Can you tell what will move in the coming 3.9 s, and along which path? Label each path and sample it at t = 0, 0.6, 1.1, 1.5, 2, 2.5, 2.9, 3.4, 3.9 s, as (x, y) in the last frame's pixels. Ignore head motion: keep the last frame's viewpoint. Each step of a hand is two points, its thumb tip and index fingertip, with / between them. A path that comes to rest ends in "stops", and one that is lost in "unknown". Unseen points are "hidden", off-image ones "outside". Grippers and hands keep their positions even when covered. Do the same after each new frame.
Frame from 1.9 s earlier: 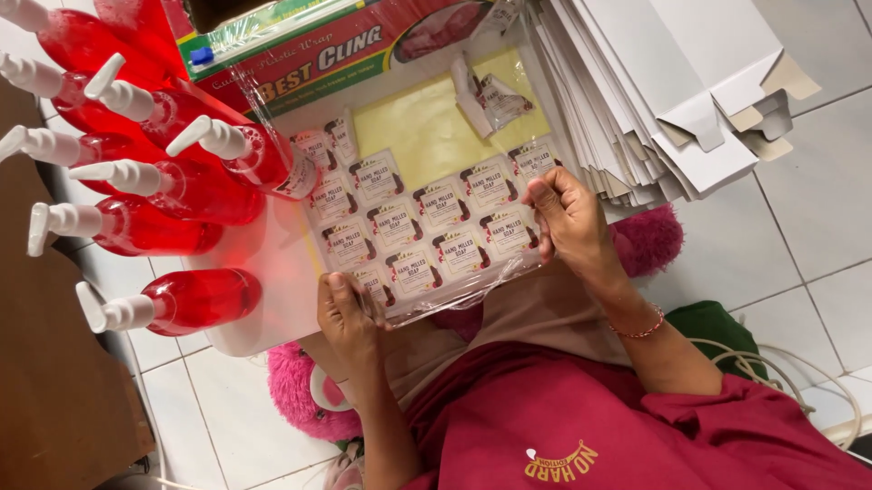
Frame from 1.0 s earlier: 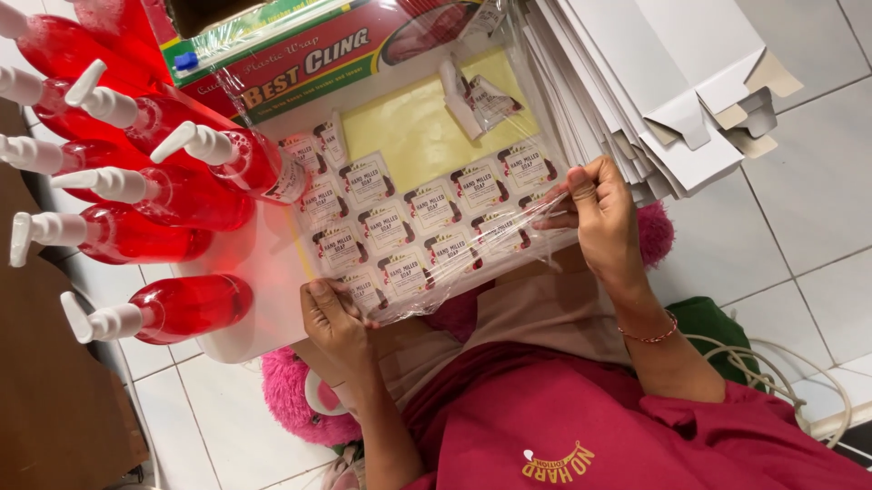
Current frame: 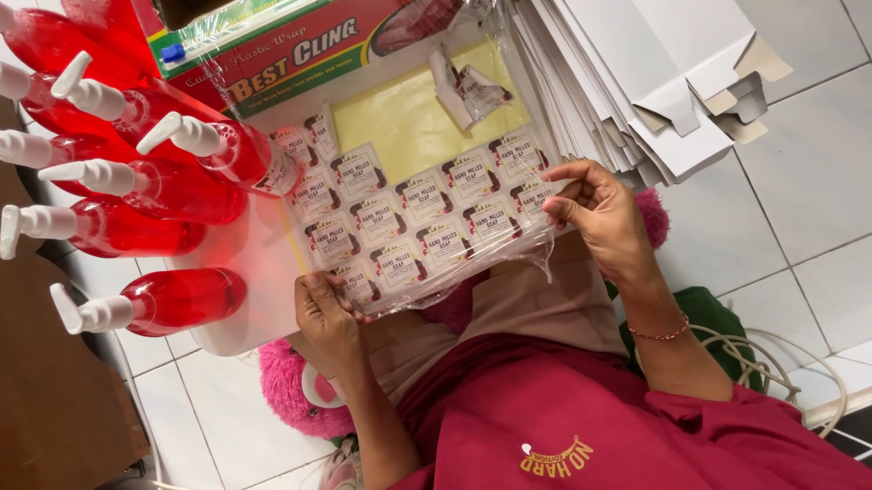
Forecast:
clear cling film sheet: (392, 152) (374, 152) (351, 159) (367, 152) (393, 149) (392, 156) (389, 157) (391, 153) (388, 150)
left hand: (307, 278)/(340, 283) (323, 270)/(358, 278) (293, 286)/(330, 292) (294, 286)/(330, 292) (318, 275)/(349, 278) (372, 286)/(388, 302) (387, 305)/(377, 309) (387, 316)/(356, 319) (466, 211)/(472, 185)
right hand: (545, 203)/(552, 175) (543, 207)/(535, 182) (463, 182)/(463, 159) (498, 167)/(489, 176) (548, 162)/(540, 185) (517, 224)/(522, 224) (547, 267)/(542, 238) (545, 256)/(550, 250) (516, 114)/(505, 99)

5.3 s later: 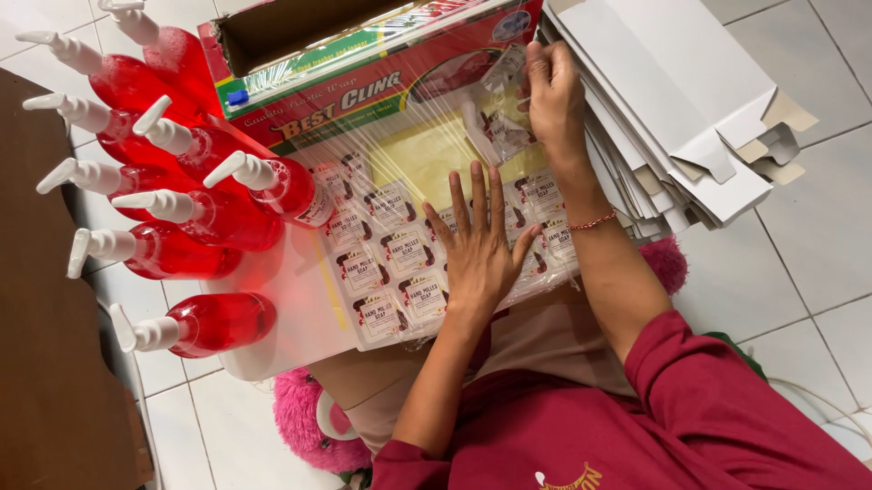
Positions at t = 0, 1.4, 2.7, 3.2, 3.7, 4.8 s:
right hand: (535, 49)/(528, 70) (576, 43)/(559, 61) (550, 61)/(552, 68) (526, 106)/(547, 90) (546, 137)/(560, 107) (515, 211)/(532, 202)

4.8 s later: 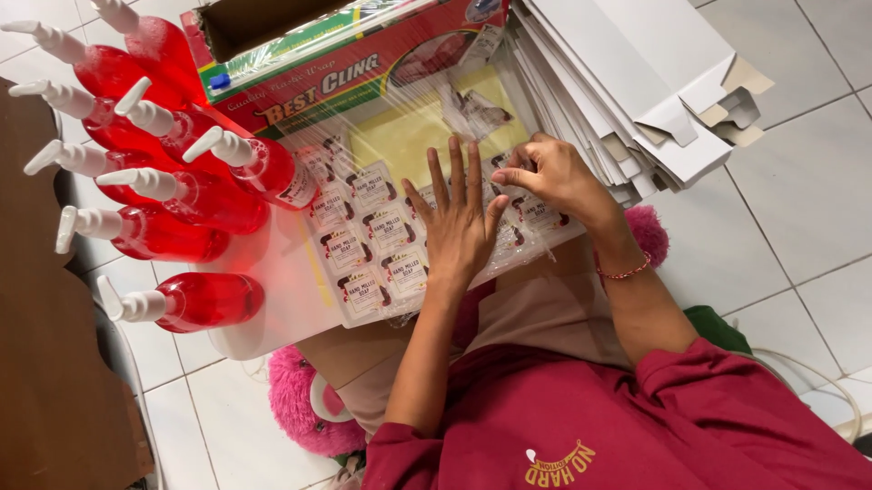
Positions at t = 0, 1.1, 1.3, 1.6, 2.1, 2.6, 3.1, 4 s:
clear cling film sheet: (406, 161) (408, 160) (398, 153) (408, 158) (405, 159) (432, 149) (446, 159) (434, 167)
red pump bottle: (268, 167) (268, 167) (268, 167) (268, 167) (258, 175) (404, 184) (407, 162) (396, 138)
left hand: (510, 197)/(477, 144) (499, 195)/(482, 154) (472, 218)/(468, 182) (308, 209)/(249, 195) (278, 157)/(227, 159) (392, 188)/(359, 135) (403, 161)/(389, 125) (404, 131)/(389, 116)
right hand: (491, 182)/(509, 175) (521, 185)/(527, 175) (528, 191)/(530, 177) (514, 219)/(512, 208) (511, 223)/(514, 211) (510, 221)/(514, 213) (512, 221)/(514, 213) (508, 213)/(510, 203)

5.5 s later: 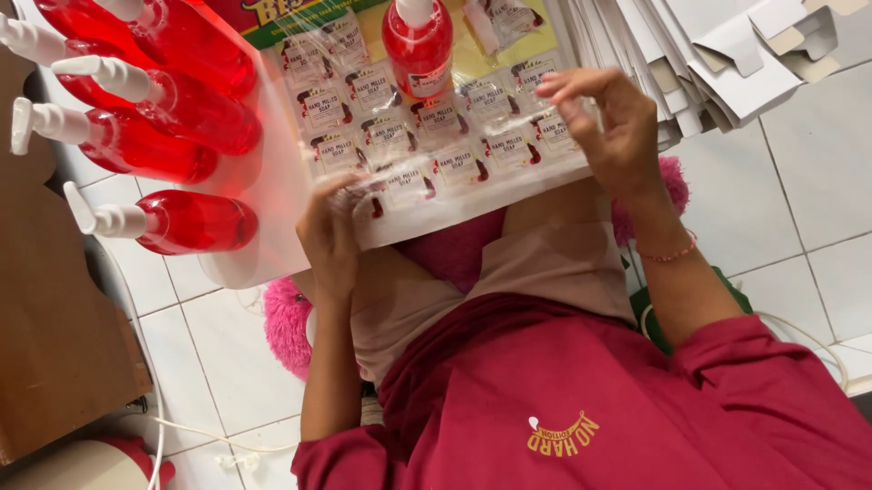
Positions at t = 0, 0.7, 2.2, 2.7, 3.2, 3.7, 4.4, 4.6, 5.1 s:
clear cling film sheet: (443, 122) (391, 61) (387, 3) outside outside (367, 20) outside outside outside
left hand: (340, 199)/(354, 182) (264, 60)/(288, 52) outside/(347, 9) outside outside outside outside outside outside
right hand: (562, 101)/(557, 100) outside outside outside outside outside outside (459, 26)/outside outside

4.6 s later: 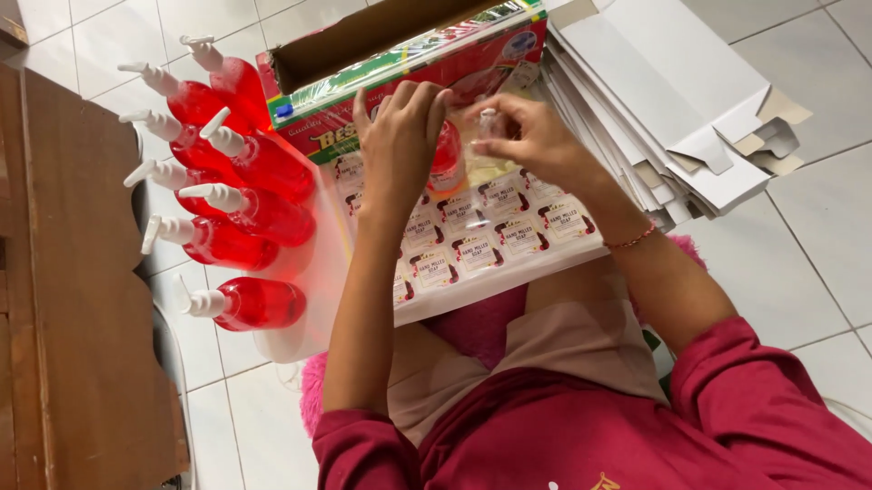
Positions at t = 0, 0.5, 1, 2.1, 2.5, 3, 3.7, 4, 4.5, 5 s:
clear cling film sheet: (470, 136) (465, 103) (467, 136) (476, 114) (489, 105) (480, 108) (478, 111) (476, 114) stops
crumpled label scrap: (502, 136) (502, 136) hidden (486, 133) (509, 131) (510, 132) (520, 123) stops
left hand: (446, 96)/(444, 99) (439, 102)/(448, 94) (439, 110)/(442, 119) (434, 118)/(430, 116) (434, 110)/(431, 117) (431, 111)/(430, 122) (433, 112)/(430, 121) (428, 113)/(427, 123) stops
right hand: (477, 153)/(469, 124) (482, 77)/(476, 74) (425, 98)/(408, 94) (475, 128)/(482, 97) (515, 112)/(516, 120) (537, 136)/(518, 107) (497, 188)/(498, 144) (490, 185)/(501, 143) (486, 193)/(482, 135) (485, 193)/(473, 140)

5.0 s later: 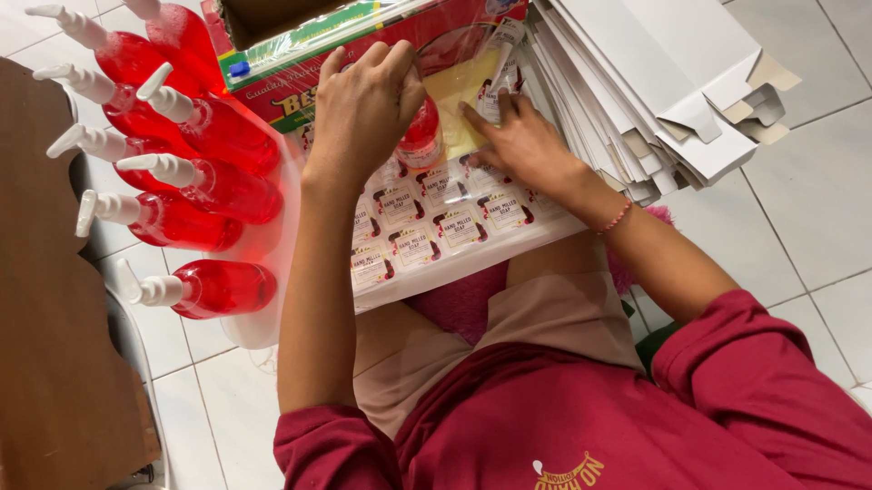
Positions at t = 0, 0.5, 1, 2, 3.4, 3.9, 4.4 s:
clear cling film sheet: (456, 75) (455, 65) (441, 108) (378, 107) (414, 65) (417, 54) (387, 60)
red pump bottle: (418, 132) (419, 129) (418, 124) (412, 115) stops
left hand: (406, 70)/(405, 81) (409, 69)/(409, 78) (415, 67)/(415, 73) (394, 128)/(304, 95) (402, 51)/(396, 61) (392, 47)/(389, 36) (352, 110)/(413, 81)
right hand: (468, 161)/(455, 103) (456, 131)/(453, 102) (441, 74)/(427, 77) (412, 158)/(419, 92) (413, 162)/(429, 96) (418, 164)/(431, 96) (415, 166)/(429, 87)

